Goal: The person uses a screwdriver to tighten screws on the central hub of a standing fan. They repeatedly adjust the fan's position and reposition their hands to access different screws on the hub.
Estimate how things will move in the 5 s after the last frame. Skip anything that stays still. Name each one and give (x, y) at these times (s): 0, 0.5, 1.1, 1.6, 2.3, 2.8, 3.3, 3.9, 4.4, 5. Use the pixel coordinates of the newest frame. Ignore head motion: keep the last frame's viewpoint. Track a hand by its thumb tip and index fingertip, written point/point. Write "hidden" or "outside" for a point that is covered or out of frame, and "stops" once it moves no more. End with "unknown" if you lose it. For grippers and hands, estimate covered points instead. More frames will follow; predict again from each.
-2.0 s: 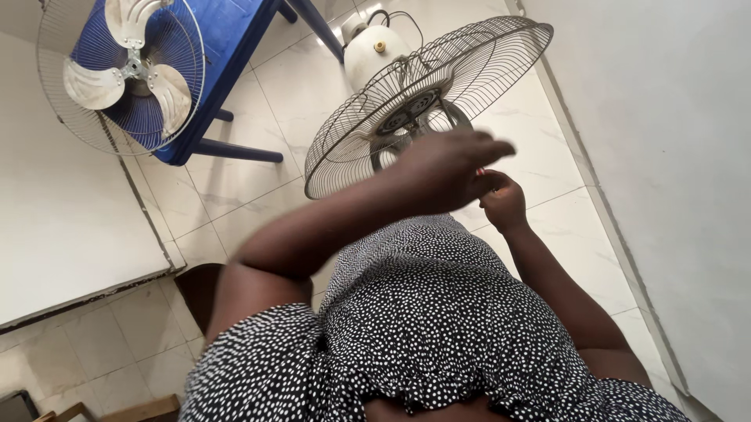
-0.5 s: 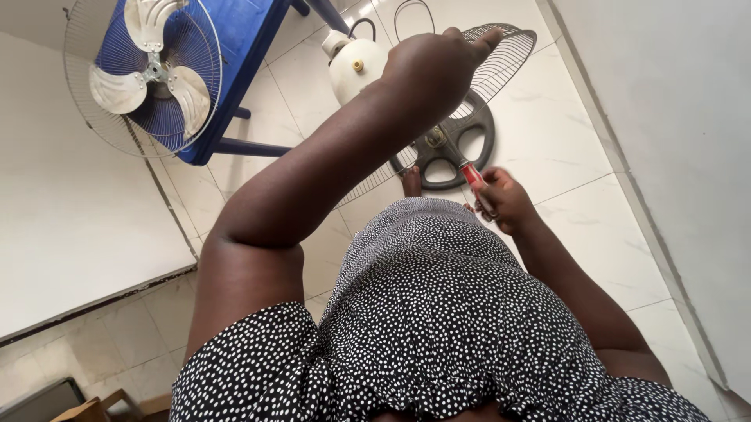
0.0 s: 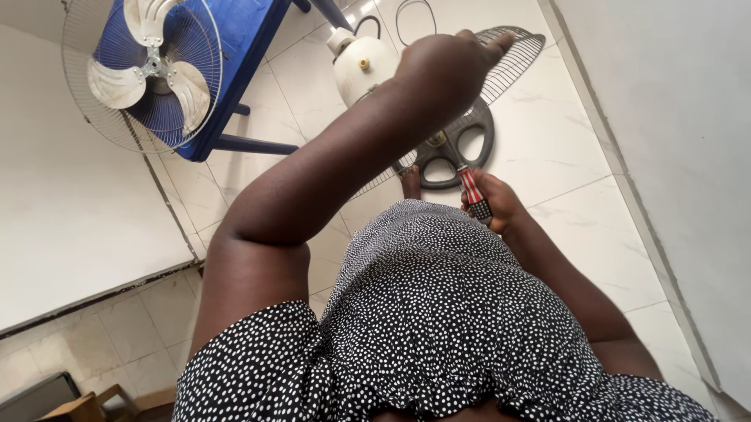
red-handled screwdriver: (466, 177) (461, 175) (476, 162) (469, 173) (459, 157) (453, 148) (457, 137) (462, 135) (460, 139) (508, 158)
standing fan with black wire guard: (408, 115) (405, 117) (400, 119) (406, 118) (395, 109) (396, 92) (392, 78) (396, 97) (398, 100) (396, 90)
left hand: (455, 73)/(507, 25) (453, 73)/(507, 28) (443, 76)/(494, 25) (451, 78)/(503, 25) (440, 72)/(487, 12) (444, 15)/(446, 23) (422, 35)/(442, 14) (439, 95)/(433, 80) (436, 99)/(431, 88) (474, 92)/(479, 91)
right hand: (477, 171)/(466, 180) (471, 179)/(455, 191) (470, 180)/(481, 159) (460, 183)/(463, 173) (456, 172)/(464, 149) (445, 161)/(454, 140) (448, 151)/(458, 131) (454, 153)/(459, 132) (456, 156)/(459, 133) (499, 177)/(510, 152)

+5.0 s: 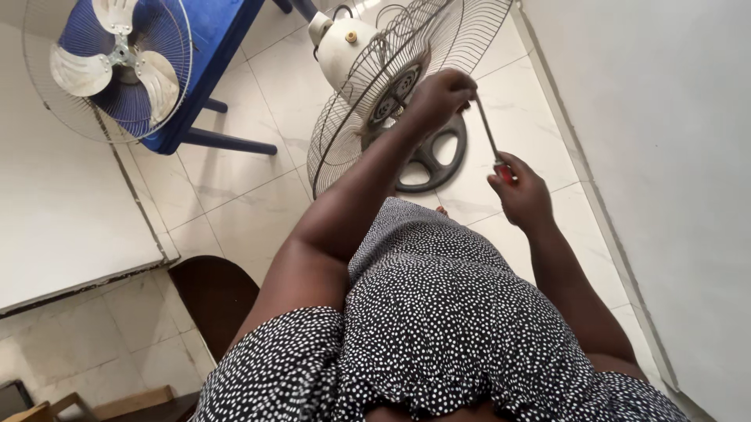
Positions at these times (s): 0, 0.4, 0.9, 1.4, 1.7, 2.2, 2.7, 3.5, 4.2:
red-handled screwdriver: (498, 159) (519, 184) (532, 194) (518, 210) (524, 215) (514, 200) (503, 196) (491, 196) (450, 178)
standing fan with black wire guard: (395, 94) (395, 94) (395, 94) (395, 94) (395, 94) (395, 94) (395, 94) (378, 72) (343, 87)
left hand: (466, 94)/(471, 92) (472, 112)/(478, 111) (479, 122)/(486, 119) (479, 132)/(484, 131) (484, 131)/(491, 128) (477, 115)/(487, 118) (468, 113)/(481, 111) (389, 93)/(394, 90) (359, 116)/(365, 117)
right hand: (488, 178)/(499, 154) (511, 210)/(523, 179) (528, 219)/(536, 188) (528, 227)/(511, 211) (544, 224)/(511, 215) (516, 217)/(509, 193) (511, 209)/(494, 193) (498, 211)/(484, 194) (456, 193)/(444, 177)

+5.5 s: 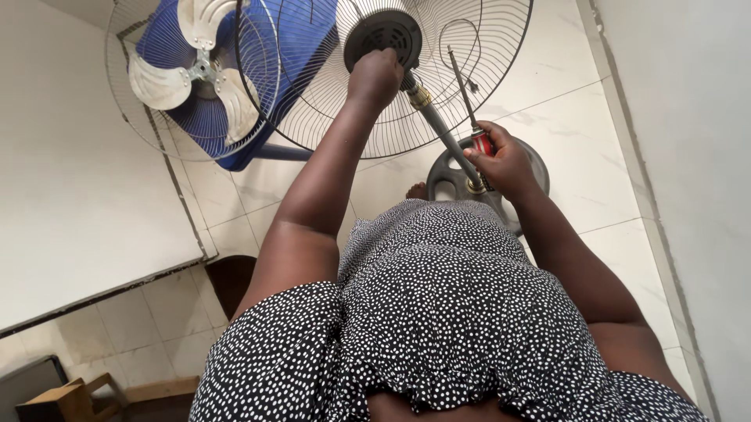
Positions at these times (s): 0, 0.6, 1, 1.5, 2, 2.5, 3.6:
red-handled screwdriver: (474, 125) (456, 124) (460, 138) (452, 122) (434, 117) (430, 114) outside
standing fan with black wire guard: (385, 45) (380, 32) (374, 18) (369, 19) (367, 16) (353, 15) (356, 24)
left hand: (398, 62)/(392, 66) (391, 63)/(392, 59) (389, 50)/(388, 49) (382, 50)/(385, 44) (375, 52)/(381, 50) (372, 48)/(368, 45) (358, 48)/(365, 31)
right hand: (466, 153)/(476, 126) (451, 150)/(459, 125) (455, 162)/(462, 141) (448, 144)/(455, 121) (426, 137)/(435, 114) (420, 136)/(430, 116) outside

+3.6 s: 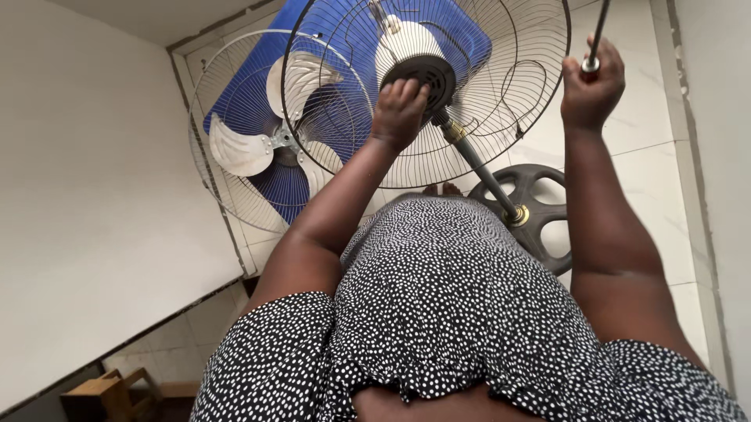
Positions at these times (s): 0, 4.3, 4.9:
red-handled screwdriver: (594, 53) (552, 134) (483, 72)
right hand: (567, 59)/(589, 40) (528, 143)/(533, 139) (475, 82)/(487, 71)

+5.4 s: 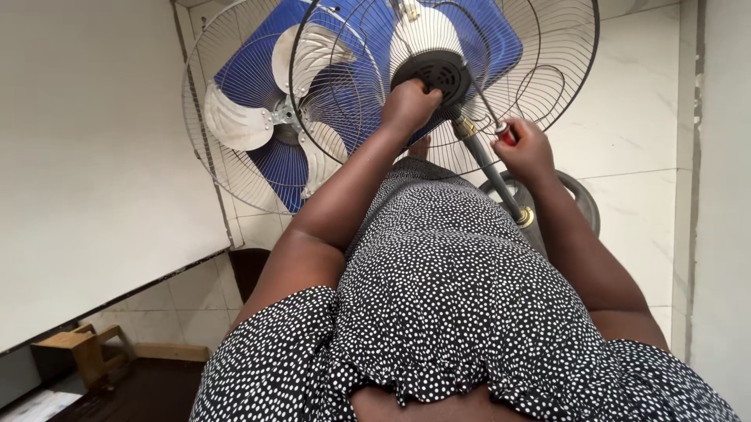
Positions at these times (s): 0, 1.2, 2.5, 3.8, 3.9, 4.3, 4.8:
left hand: (439, 93)/(424, 99) (437, 93)/(425, 99) (461, 104)/(450, 106) (491, 103)/(489, 110) (491, 101)/(489, 109) (487, 101)/(490, 101) (486, 100)/(486, 100)
right hand: (492, 141)/(504, 123) (491, 150)/(499, 150) (488, 146)/(493, 124) (500, 182)/(517, 163) (506, 178)/(517, 162) (531, 164)/(521, 155) (517, 171)/(516, 160)

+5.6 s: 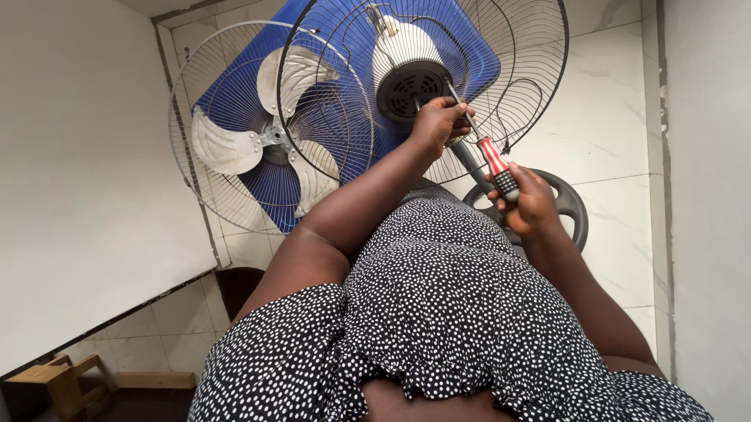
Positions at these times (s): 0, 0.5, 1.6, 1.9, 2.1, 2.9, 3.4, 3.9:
left hand: (463, 103)/(465, 104) (467, 106)/(464, 104) (457, 94)/(449, 83) (458, 92)/(446, 81) (459, 92)/(448, 81) (457, 95)/(446, 82) (458, 95)/(444, 83) (455, 92)/(450, 82)
right hand: (510, 165)/(497, 163) (486, 180)/(495, 163) (481, 172)/(494, 157) (499, 160)/(483, 161) (505, 155)/(479, 162) (502, 157)/(485, 159) (481, 171)/(495, 150) (495, 155)/(475, 158)

